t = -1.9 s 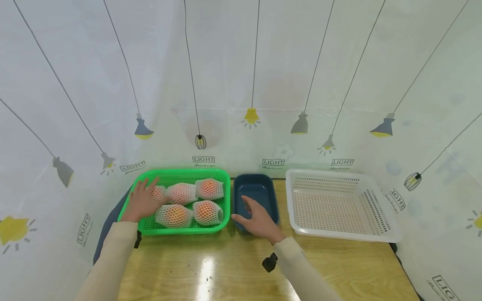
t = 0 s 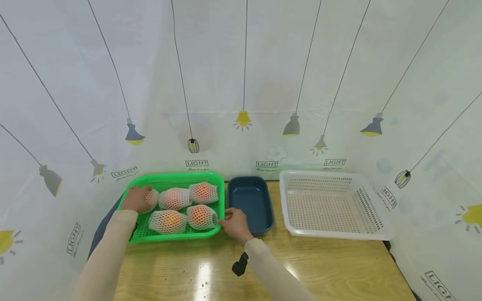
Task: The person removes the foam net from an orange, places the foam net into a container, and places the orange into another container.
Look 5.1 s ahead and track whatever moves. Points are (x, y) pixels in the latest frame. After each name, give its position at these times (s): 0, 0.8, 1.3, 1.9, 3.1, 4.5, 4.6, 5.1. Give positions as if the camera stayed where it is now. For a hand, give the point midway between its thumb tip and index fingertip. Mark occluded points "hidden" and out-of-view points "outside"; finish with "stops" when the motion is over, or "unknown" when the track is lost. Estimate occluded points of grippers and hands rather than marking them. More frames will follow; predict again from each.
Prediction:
orange: (150, 198) (147, 190) (158, 187) (184, 194) (237, 229) (248, 257) stops
white foam net: (151, 198) (147, 189) (158, 187) (185, 193) (237, 230) (248, 260) stops
left hand: (156, 195) (152, 186) (161, 184) (187, 190) (235, 221) (247, 247) stops
right hand: (223, 213) (223, 213) (223, 213) (227, 210) (247, 217) (249, 249) stops

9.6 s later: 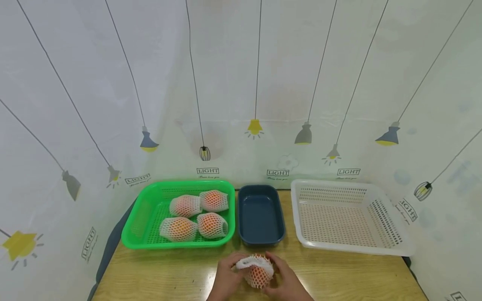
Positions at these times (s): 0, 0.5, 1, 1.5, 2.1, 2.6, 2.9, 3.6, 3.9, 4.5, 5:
white foam net: (256, 269) (257, 269) (252, 257) (247, 239) (251, 206) (261, 188) (263, 188) (266, 193) (268, 197) (265, 212) (261, 213)
left hand: (254, 256) (254, 257) (249, 247) (245, 230) (247, 201) (255, 185) (256, 184) (260, 188) (261, 192) (265, 210) (267, 203)

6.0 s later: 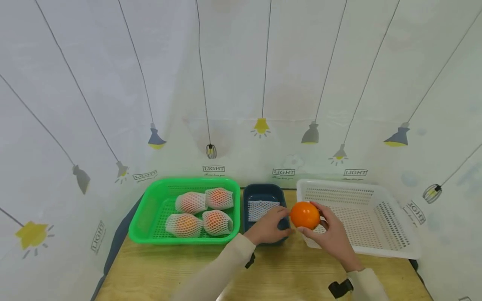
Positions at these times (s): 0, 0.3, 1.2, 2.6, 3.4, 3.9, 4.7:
orange: (305, 217) (315, 200) (317, 192) (311, 200) stops
left hand: (292, 218) (304, 230) (311, 239) (311, 239) (311, 239) (309, 234) (258, 199)
right hand: (302, 210) (312, 195) (312, 190) (308, 197) (314, 188) (315, 188) (295, 199)

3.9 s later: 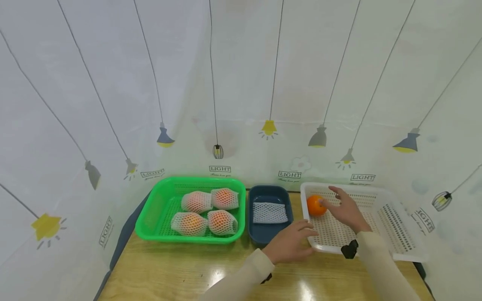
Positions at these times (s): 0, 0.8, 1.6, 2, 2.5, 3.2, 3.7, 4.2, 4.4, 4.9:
orange in white foam net: (197, 202) (197, 202) (197, 202) (197, 202) (200, 201) (200, 200) (198, 195) (203, 188) (207, 186) (224, 185)
left hand: (314, 238) (264, 200) (216, 181) (207, 185) (207, 197) (206, 199) (205, 191) (207, 186) (209, 183) (226, 180)
right hand: (321, 191) (301, 201) (257, 223) (235, 232) stops

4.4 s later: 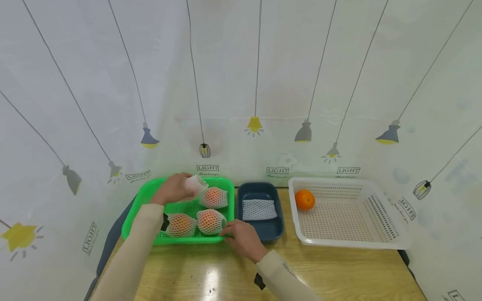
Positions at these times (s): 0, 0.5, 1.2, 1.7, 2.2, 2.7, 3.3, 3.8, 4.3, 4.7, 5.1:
orange in white foam net: (194, 186) (210, 184) (234, 207) (252, 235) (256, 259) (258, 266) stops
left hand: (197, 183) (213, 179) (236, 200) (251, 225) (256, 247) (258, 253) (259, 252) (258, 249) (260, 257) stops
right hand: (224, 233) (224, 230) (255, 216) (260, 226) (258, 247) (259, 252) stops

